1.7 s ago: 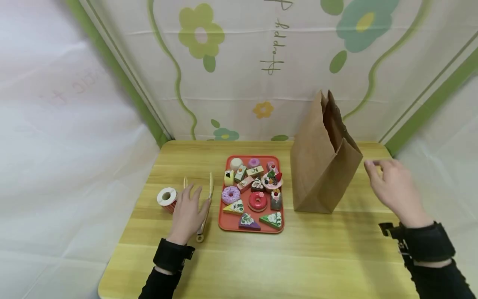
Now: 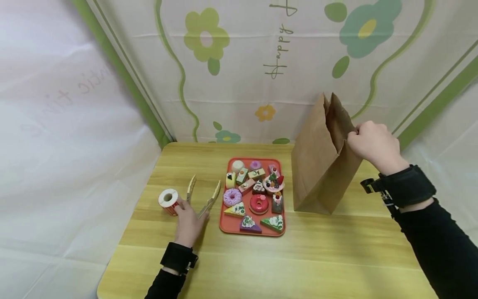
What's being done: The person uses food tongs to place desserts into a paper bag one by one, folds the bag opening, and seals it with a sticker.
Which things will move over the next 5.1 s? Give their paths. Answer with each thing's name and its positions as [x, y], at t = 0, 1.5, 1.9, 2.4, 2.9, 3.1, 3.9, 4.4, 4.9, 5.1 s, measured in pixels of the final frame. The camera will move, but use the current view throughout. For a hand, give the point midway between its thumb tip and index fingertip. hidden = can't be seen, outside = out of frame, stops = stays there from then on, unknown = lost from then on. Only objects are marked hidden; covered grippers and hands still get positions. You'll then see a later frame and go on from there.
cream-tipped metal food tongs: [200, 203] [224, 229] [229, 227] [228, 229] [231, 228] [229, 228] [226, 195] [272, 155] [314, 143] [312, 145]
brown paper bag: [324, 161] [323, 161] [323, 161] [323, 161] [323, 161] [323, 161] [328, 172] [328, 174] stops
purple triangular cake slice: [249, 224] [249, 224] [249, 224] [249, 224] [251, 224] [251, 223] [249, 170] [306, 127] [355, 118] [350, 121]
left hand: [192, 207] [215, 236] [219, 234] [218, 235] [220, 235] [219, 235] [218, 202] [264, 164] [306, 153] [308, 153]
right hand: [364, 139] [360, 139] [361, 140] [362, 140] [361, 140] [362, 140] [372, 150] [371, 155] stops

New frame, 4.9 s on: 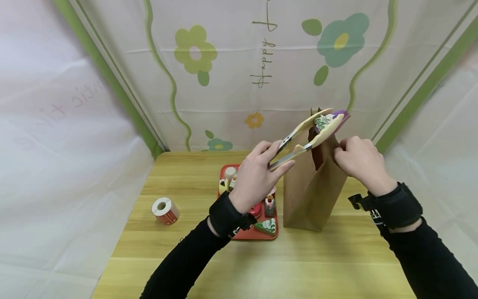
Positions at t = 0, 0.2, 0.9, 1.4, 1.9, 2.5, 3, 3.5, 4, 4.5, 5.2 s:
cream-tipped metal food tongs: [295, 145] [294, 147] [294, 149] [291, 148] [245, 169] [232, 220] [236, 230] [238, 231] stops
purple triangular cake slice: [329, 121] [325, 124] [324, 134] hidden hidden hidden hidden hidden hidden hidden hidden
left hand: [289, 155] [290, 154] [288, 157] [285, 157] [241, 180] [224, 227] [229, 236] [231, 237] [230, 238] [230, 237] [232, 241]

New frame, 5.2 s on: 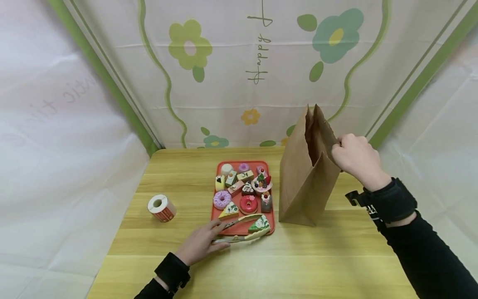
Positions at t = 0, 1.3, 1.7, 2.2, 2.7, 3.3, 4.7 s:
cream-tipped metal food tongs: [234, 231] [224, 205] [225, 184] [242, 160] [281, 141] [289, 144] [280, 151]
green triangular cake slice: [260, 224] [252, 186] [254, 161] [278, 135] [318, 119] [323, 126] hidden
left hand: [228, 237] [219, 213] [221, 191] [236, 169] [273, 152] [283, 155] [273, 158]
right hand: [345, 150] [356, 150] [358, 150] [353, 151] [349, 153] stops

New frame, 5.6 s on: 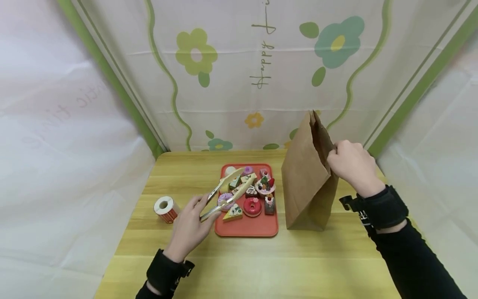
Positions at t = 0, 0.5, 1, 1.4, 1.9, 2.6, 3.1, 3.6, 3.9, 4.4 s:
cream-tipped metal food tongs: [222, 196] [208, 222] [212, 227] [214, 228] [218, 228] [217, 227] [214, 219] [218, 207] [228, 193] [243, 168]
yellow triangular cake slice: [235, 213] [235, 213] [235, 213] [235, 213] [235, 213] [233, 210] [233, 194] [236, 179] [246, 166] [268, 139]
left hand: [215, 205] [200, 234] [205, 237] [207, 239] [211, 237] [210, 237] [208, 229] [213, 218] [222, 206] [238, 179]
right hand: [343, 156] [341, 157] [335, 153] [335, 146] [334, 147] [333, 148] [333, 148] [332, 150] [334, 151] [334, 156]

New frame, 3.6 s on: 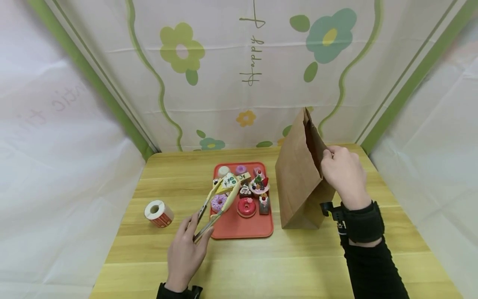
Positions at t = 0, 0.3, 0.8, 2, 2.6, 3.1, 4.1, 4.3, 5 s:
cream-tipped metal food tongs: [211, 211] [220, 197] [234, 171] [288, 155] [276, 157] [276, 157] [231, 180] [223, 191] [224, 219]
yellow triangular cake slice: [227, 183] [237, 169] [258, 141] [318, 130] [305, 140] hidden hidden hidden hidden
left hand: [206, 223] [213, 210] [229, 183] [283, 163] [270, 164] [270, 164] [227, 189] [219, 201] [219, 228]
right hand: [326, 149] [328, 150] [328, 155] [330, 158] stops

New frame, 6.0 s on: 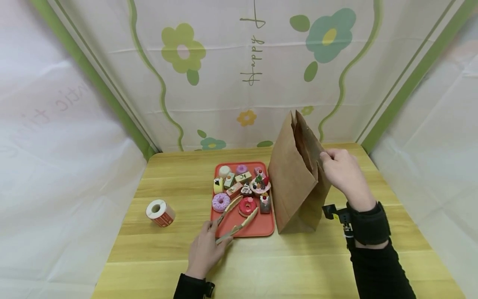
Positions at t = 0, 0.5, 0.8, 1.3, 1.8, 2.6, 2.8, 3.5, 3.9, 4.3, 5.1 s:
cream-tipped metal food tongs: [229, 223] [230, 223] [229, 222] [227, 224] [222, 218] [226, 209] [228, 205] [240, 195] [252, 180] [273, 165] [279, 161]
red frosted donut: [248, 206] [248, 206] [246, 205] [245, 206] [239, 196] [245, 180] [249, 174] [266, 163] [282, 146] [309, 131] [311, 137]
left hand: [225, 231] [226, 233] [225, 231] [223, 234] [218, 230] [221, 219] [225, 216] [237, 204] [246, 190] [268, 173] [274, 172]

